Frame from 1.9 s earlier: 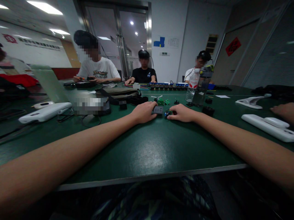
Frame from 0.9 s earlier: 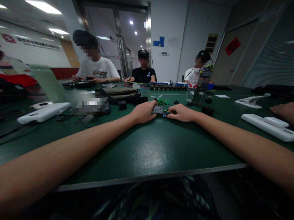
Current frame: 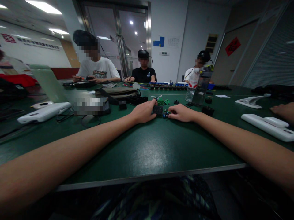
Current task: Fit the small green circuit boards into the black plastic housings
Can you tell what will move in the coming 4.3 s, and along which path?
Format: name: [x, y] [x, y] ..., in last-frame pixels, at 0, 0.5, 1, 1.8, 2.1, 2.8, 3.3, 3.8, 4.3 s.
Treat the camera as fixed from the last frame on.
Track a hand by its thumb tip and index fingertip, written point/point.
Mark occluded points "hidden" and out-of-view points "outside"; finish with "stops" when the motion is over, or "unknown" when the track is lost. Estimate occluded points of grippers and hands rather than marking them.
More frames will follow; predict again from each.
small green circuit board: [166, 112] [165, 113] [165, 113] [164, 113] [165, 113] [168, 113] [170, 112] stops
right hand: [168, 117]/[172, 117] [167, 115]/[170, 118] [167, 115]/[168, 117] [167, 115]/[168, 117] [167, 114]/[168, 117] [169, 112]/[171, 118] [172, 111]/[172, 117] stops

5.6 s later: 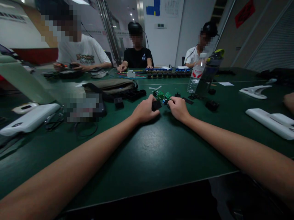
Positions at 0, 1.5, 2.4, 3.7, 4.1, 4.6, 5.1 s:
small green circuit board: [165, 101] [163, 107] [164, 107] [165, 109] [165, 109] [165, 108] [165, 107]
right hand: [169, 101]/[173, 107] [166, 108]/[171, 113] [167, 108]/[171, 114] [165, 110]/[168, 114] [164, 113]/[167, 114] [164, 110]/[166, 114] [165, 110]/[166, 114]

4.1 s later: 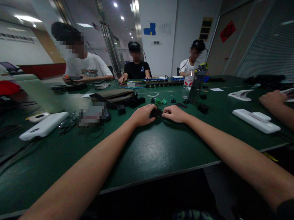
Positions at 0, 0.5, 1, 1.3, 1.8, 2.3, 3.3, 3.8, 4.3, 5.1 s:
right hand: [162, 116]/[164, 118] [162, 113]/[163, 117] [162, 114]/[163, 117] [165, 111]/[166, 116] [168, 111]/[170, 117] [167, 115]/[166, 117] [164, 114]/[165, 118] [164, 113]/[165, 118] stops

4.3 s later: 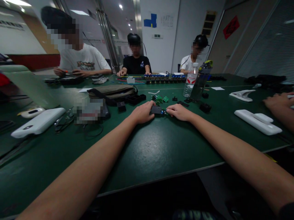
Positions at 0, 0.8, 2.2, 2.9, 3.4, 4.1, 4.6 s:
right hand: [166, 111]/[170, 116] [165, 109]/[170, 115] [166, 111]/[165, 114] [166, 114]/[163, 114] [166, 114]/[162, 114] [164, 112]/[165, 114] [163, 113]/[166, 114]

